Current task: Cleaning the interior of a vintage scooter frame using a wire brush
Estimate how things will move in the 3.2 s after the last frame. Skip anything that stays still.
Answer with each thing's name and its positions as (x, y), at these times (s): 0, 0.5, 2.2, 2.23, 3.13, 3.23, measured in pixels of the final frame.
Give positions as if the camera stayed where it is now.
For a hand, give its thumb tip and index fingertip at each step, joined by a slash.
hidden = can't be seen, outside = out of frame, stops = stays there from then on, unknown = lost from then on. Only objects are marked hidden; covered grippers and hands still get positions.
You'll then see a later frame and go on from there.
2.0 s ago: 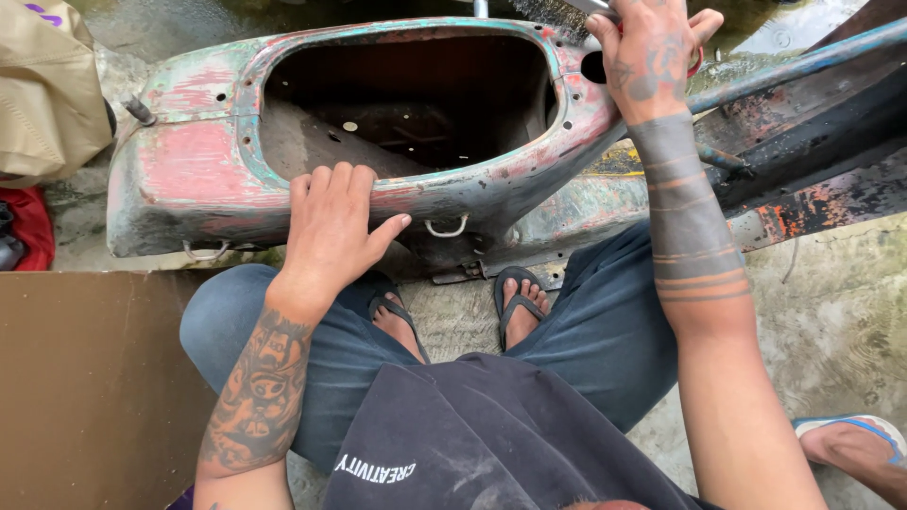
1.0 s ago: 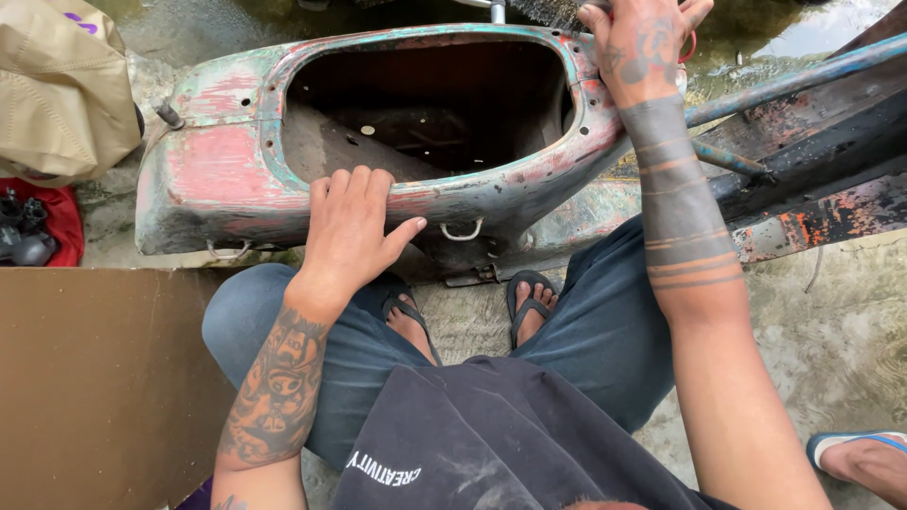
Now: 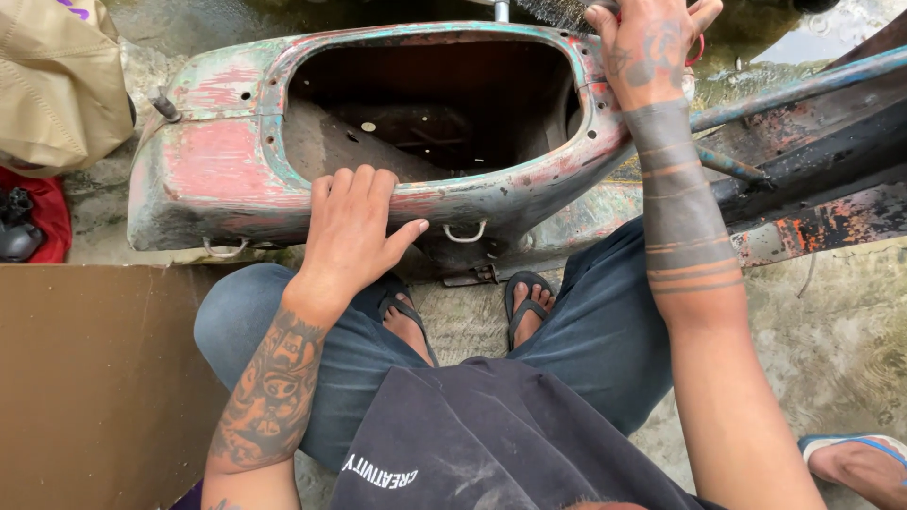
wire brush with red handle: (598, 7) (619, 19) hidden hidden hidden outside
left hand: (422, 224)/(386, 197) (424, 225)/(386, 196) (408, 218)/(384, 164) (406, 214)/(382, 165) (421, 250)/(394, 224) (422, 243)/(399, 228)
right hand: (590, 12)/(613, 14) (609, 22)/(630, 25) unknown

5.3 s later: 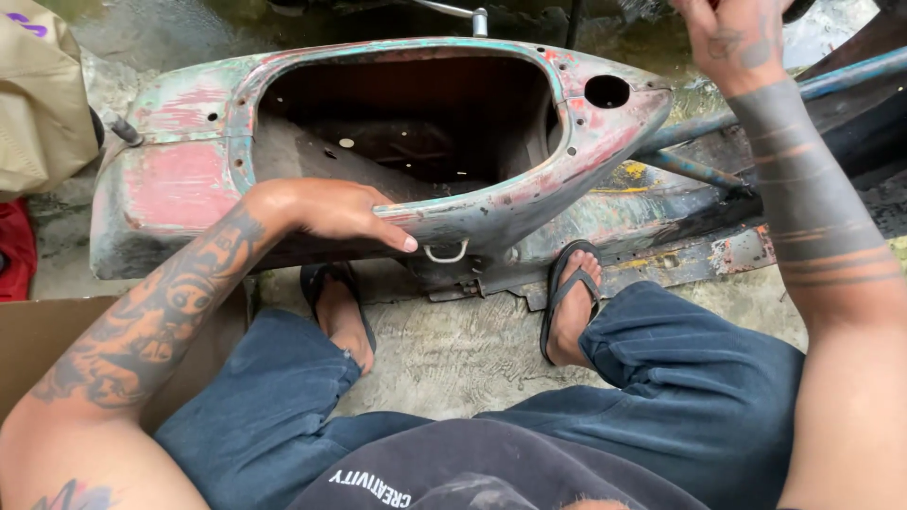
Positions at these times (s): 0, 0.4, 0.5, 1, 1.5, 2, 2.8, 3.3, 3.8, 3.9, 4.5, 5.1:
wire brush with red handle: hidden (628, 38) (626, 35) (596, 21) (595, 21) (597, 22) (592, 20) (579, 22) (603, 28) (595, 21) (613, 33) (615, 33)
left hand: (412, 249)/(394, 249) (413, 250)/(394, 251) (415, 249)/(393, 250) (413, 248)/(396, 249) (413, 249)/(394, 249) (414, 250)/(397, 247) (413, 249)/(402, 244) (416, 246)/(412, 243) (415, 248)/(394, 241) stops
right hand: outside/(712, 15) (646, 47)/(657, 70) (638, 46)/(649, 74) (589, 29)/(616, 26) (594, 30)/(618, 34) (593, 30)/(619, 30) (599, 30)/(621, 33) (586, 31)/(595, 25) (607, 43)/(637, 44) (602, 35)/(629, 35) (622, 52)/(647, 70) (618, 51)/(650, 71)

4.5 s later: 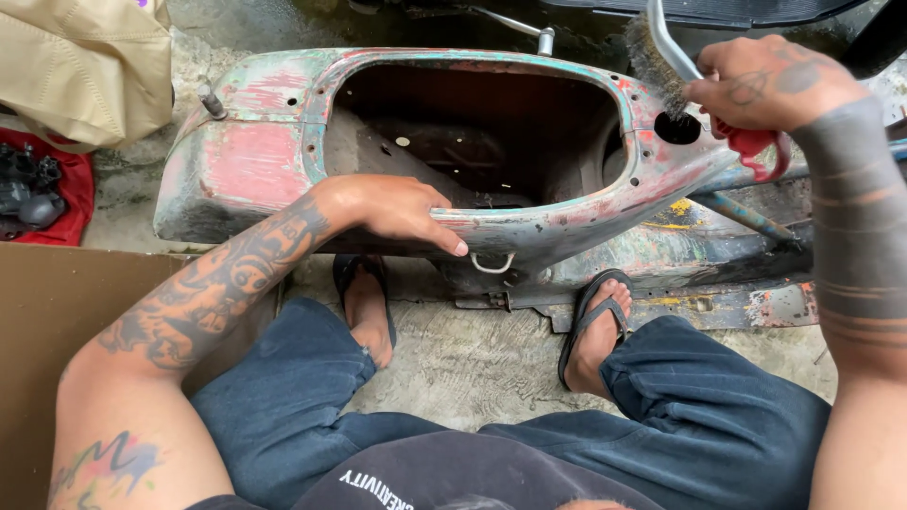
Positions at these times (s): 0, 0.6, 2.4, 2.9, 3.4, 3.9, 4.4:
wire brush with red handle: (686, 74) (689, 74) hidden (665, 73) (657, 66) (635, 53) (621, 58)

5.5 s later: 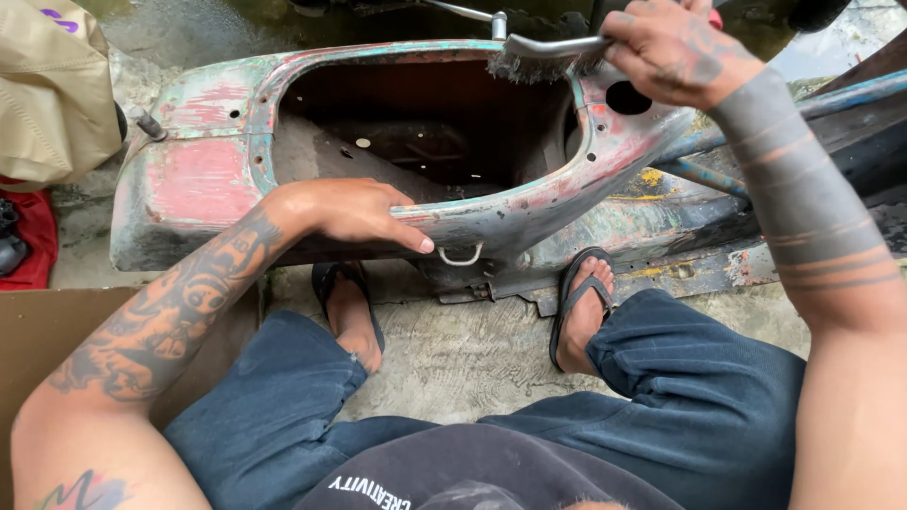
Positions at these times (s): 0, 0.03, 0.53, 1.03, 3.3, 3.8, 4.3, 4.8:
wire brush with red handle: (581, 47) (583, 42) (596, 44) (581, 41) (570, 26) (580, 30) (584, 29) (558, 31)
right hand: (612, 52)/(621, 51) (620, 46)/(627, 43) (616, 51)/(642, 50) (599, 46)/(622, 45) (587, 39)/(601, 37) (595, 38)/(624, 45) (599, 42)/(612, 38) (573, 35)/(607, 39)

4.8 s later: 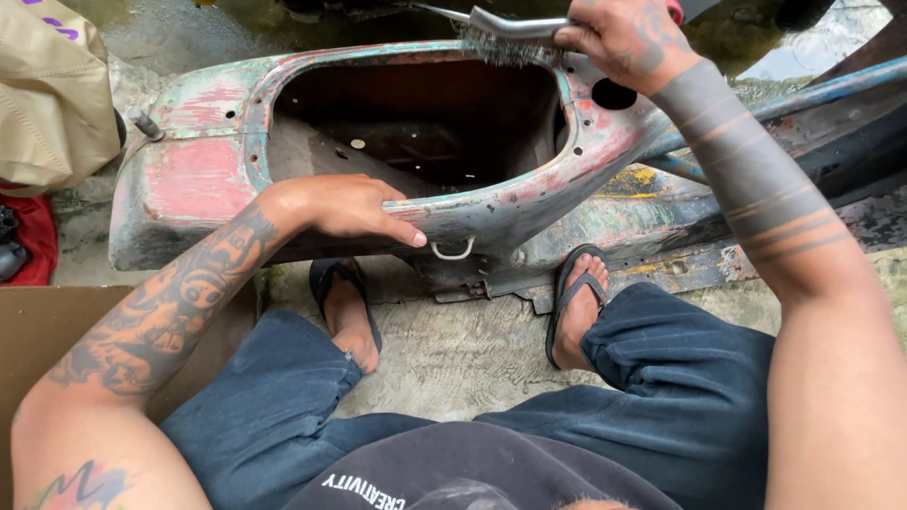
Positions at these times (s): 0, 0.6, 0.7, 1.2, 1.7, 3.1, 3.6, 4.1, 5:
wire brush with red handle: (546, 28) (537, 45) (542, 26) (558, 13) (591, 27) (569, 16) (585, 33) (568, 15) (572, 24)
right hand: (560, 32)/(593, 36) (545, 51)/(578, 43) (553, 30)/(586, 28) (570, 23)/(601, 31) (599, 40)/(637, 46) (567, 31)/(598, 33) (581, 47)/(619, 79) (569, 29)/(596, 30) (574, 47)/(608, 51)

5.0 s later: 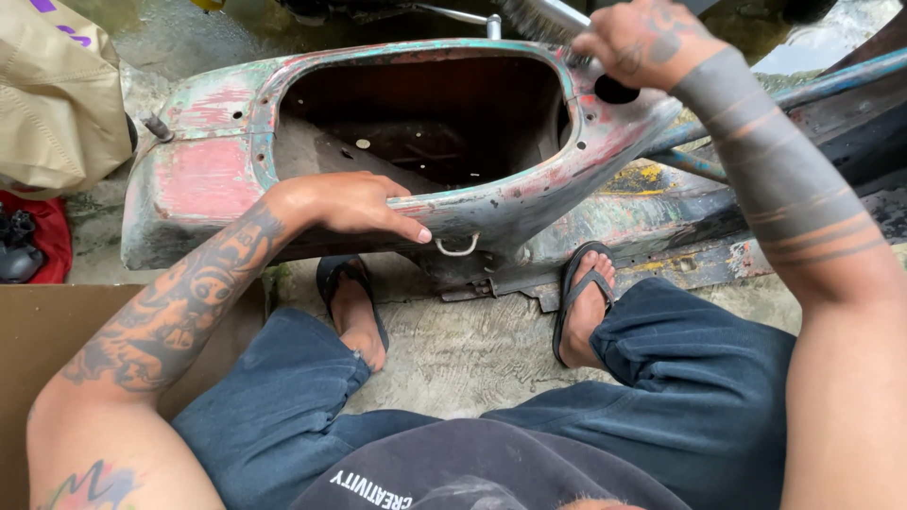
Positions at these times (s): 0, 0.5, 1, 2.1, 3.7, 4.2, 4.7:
wire brush with red handle: (572, 23) (609, 5) (615, 19) (604, 28) (619, 16) (575, 32) (576, 15)
right hand: (575, 46)/(609, 49) (617, 5)/(647, 6) (611, 21)/(623, 40) (600, 37)/(629, 57) (637, 23)/(665, 15) (583, 46)/(602, 42) (580, 31)/(601, 19)

